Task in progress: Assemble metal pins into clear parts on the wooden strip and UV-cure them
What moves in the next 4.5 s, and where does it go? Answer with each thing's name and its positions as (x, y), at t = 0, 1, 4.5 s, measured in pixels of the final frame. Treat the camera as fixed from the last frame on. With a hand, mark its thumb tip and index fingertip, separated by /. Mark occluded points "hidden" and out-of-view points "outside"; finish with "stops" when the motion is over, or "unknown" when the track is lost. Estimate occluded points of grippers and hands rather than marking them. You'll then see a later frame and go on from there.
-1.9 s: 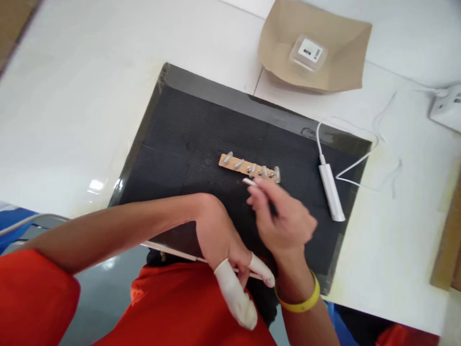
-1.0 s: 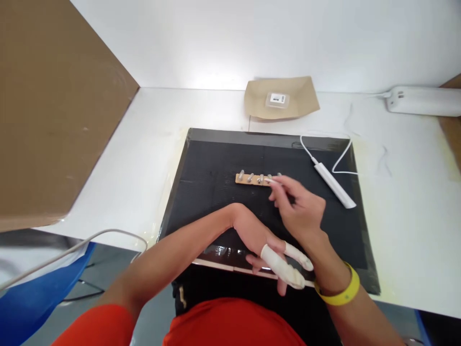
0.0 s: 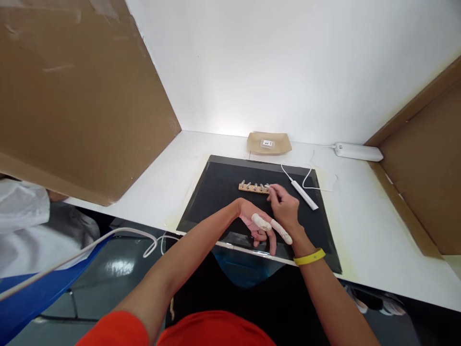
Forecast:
small white-tipped stick tool: (268, 186) (273, 190) (281, 181)
left hand: (266, 230)/(290, 248) (268, 223)/(291, 242) outside/(320, 322)
right hand: (271, 186)/(268, 187) (275, 189)/(275, 189) (281, 178)/(281, 182)

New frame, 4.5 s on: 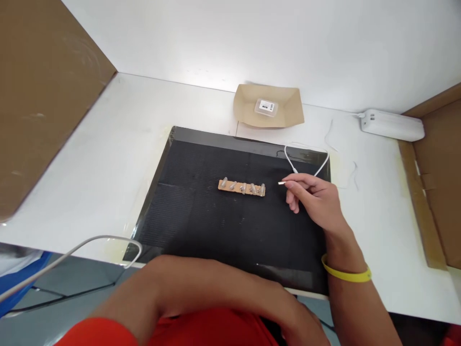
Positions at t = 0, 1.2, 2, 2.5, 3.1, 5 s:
small white-tipped stick tool: (282, 183) (283, 182) (284, 182) (270, 193) (276, 185) (276, 192)
left hand: outside (355, 320)/(363, 331) (356, 327)/(363, 342) (342, 344)/outside outside outside
right hand: (283, 180)/(281, 182) (284, 182)/(281, 185) (283, 183)/(279, 184) (274, 189)/(273, 190) (277, 184)/(277, 186) (281, 187)/(279, 188)

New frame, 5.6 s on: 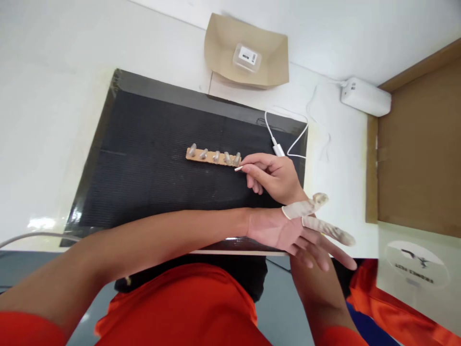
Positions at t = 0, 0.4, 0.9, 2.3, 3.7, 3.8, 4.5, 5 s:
small white-tipped stick tool: (239, 168) (250, 157) (245, 165) (237, 168) (242, 156) (227, 174) (233, 167) (230, 170)
left hand: (318, 200)/(357, 249) (317, 200)/(349, 235) (313, 206)/(341, 247) (316, 232)/(331, 257) (309, 245)/(319, 266) (302, 248)/(312, 272) (308, 236)/(319, 273) (317, 237)/(315, 280)
right hand: (246, 161)/(243, 162) (251, 155)/(248, 157) (248, 159)/(246, 161) (241, 165)/(238, 165) (243, 158)/(240, 157) (232, 169)/(228, 169) (235, 166)/(230, 164) (235, 167)/(231, 166)

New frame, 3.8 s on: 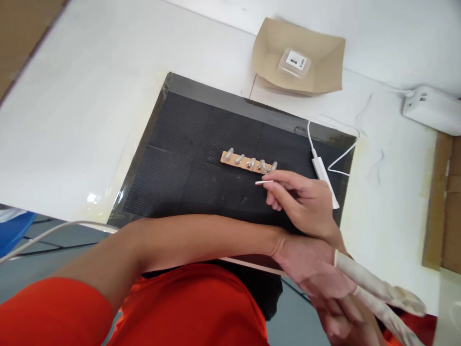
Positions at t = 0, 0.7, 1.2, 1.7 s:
small white-tipped stick tool: (263, 183) (271, 176) (267, 178) (289, 164)
left hand: (336, 278)/(348, 310) (349, 268)/(362, 316) (365, 272)/(358, 325) (359, 267)/(367, 320)
right hand: (270, 178)/(264, 177) (273, 176)/(268, 172) (273, 176)/(268, 174) (291, 166)/(285, 163)

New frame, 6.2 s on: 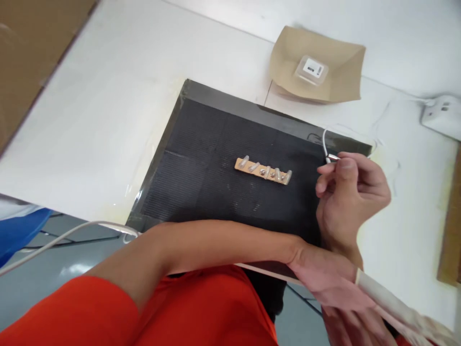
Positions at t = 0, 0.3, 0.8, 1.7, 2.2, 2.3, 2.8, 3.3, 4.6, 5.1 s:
small white-tipped stick tool: (334, 158) (323, 156) (309, 172) (307, 176) (319, 164) (290, 179) (282, 193) (306, 177) (298, 178) (295, 178)
left hand: (404, 297)/outside (441, 299)/outside (377, 270)/(406, 305) (413, 331)/outside (375, 303)/outside (402, 308)/outside (398, 303)/(417, 318) (397, 332)/outside (254, 179)/(259, 159) (255, 172)/(256, 160)
right hand: (346, 156)/(338, 154) (323, 160)/(332, 162) (306, 180)/(307, 162) (311, 178)/(303, 173) (321, 163)/(311, 168) (294, 178)/(288, 182) (284, 190)/(279, 192) (308, 176)/(300, 179) (303, 178)/(293, 181) (301, 178)/(293, 186)

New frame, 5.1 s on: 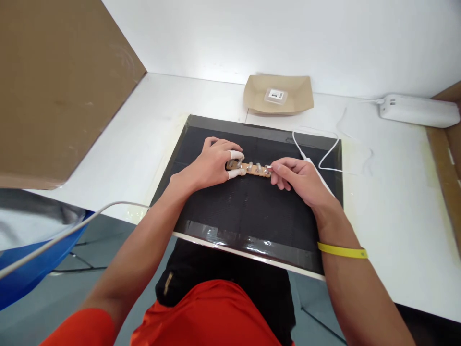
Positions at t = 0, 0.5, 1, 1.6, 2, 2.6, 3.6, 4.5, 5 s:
small clear part with metal base: (241, 163) (241, 163) (240, 165) (240, 166) (225, 172) (210, 173) hidden hidden hidden
left hand: (242, 170)/(242, 162) (240, 173)/(241, 163) (239, 171)/(237, 167) (236, 167)/(236, 169) (224, 174)/(222, 178) (216, 182)/(213, 170) (238, 161)/(238, 165) (228, 159)/(229, 161) (230, 158)/(232, 154)

